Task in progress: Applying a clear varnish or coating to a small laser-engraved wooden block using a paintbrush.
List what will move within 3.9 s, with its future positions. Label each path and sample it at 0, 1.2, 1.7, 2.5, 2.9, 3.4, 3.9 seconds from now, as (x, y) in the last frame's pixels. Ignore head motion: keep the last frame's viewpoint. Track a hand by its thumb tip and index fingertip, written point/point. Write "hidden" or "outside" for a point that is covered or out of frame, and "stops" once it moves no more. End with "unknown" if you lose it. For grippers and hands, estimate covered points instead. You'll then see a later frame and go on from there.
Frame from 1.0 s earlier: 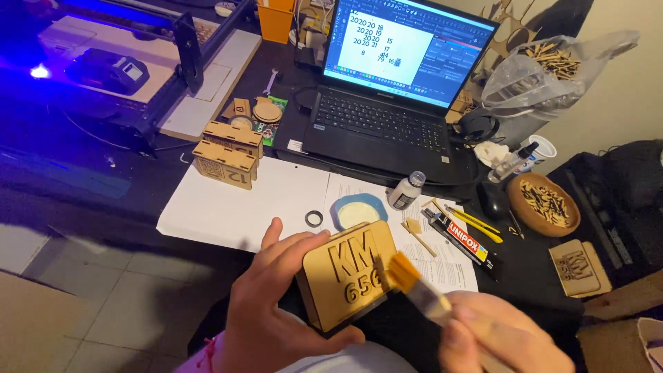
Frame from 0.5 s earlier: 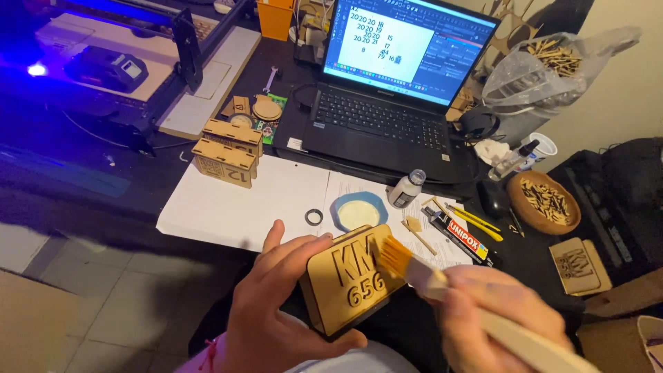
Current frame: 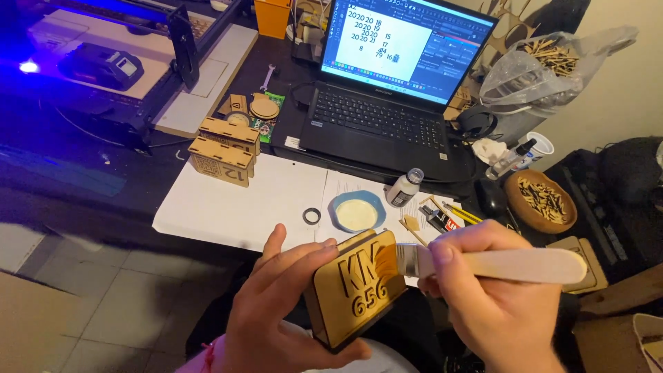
wooden block engraved KM 656: (355, 288) (350, 292) (358, 294) (416, 328) (426, 336) (423, 335) (388, 302)
flat paintbrush with orange bristles: (466, 263) (460, 297) (486, 305) (501, 301) (517, 310) (512, 312) (440, 293)
left hand: (374, 354)/(330, 253) (367, 359)/(329, 260) (367, 363)/(336, 261) outside/(392, 269) outside/(400, 281) outside/(399, 279) (379, 325)/(402, 265)
right hand: (441, 248)/(440, 261) (431, 284)/(429, 295) (481, 303)/(471, 279) outside/(491, 311) outside/(502, 331) (485, 372)/(498, 331) (401, 365)/(421, 298)

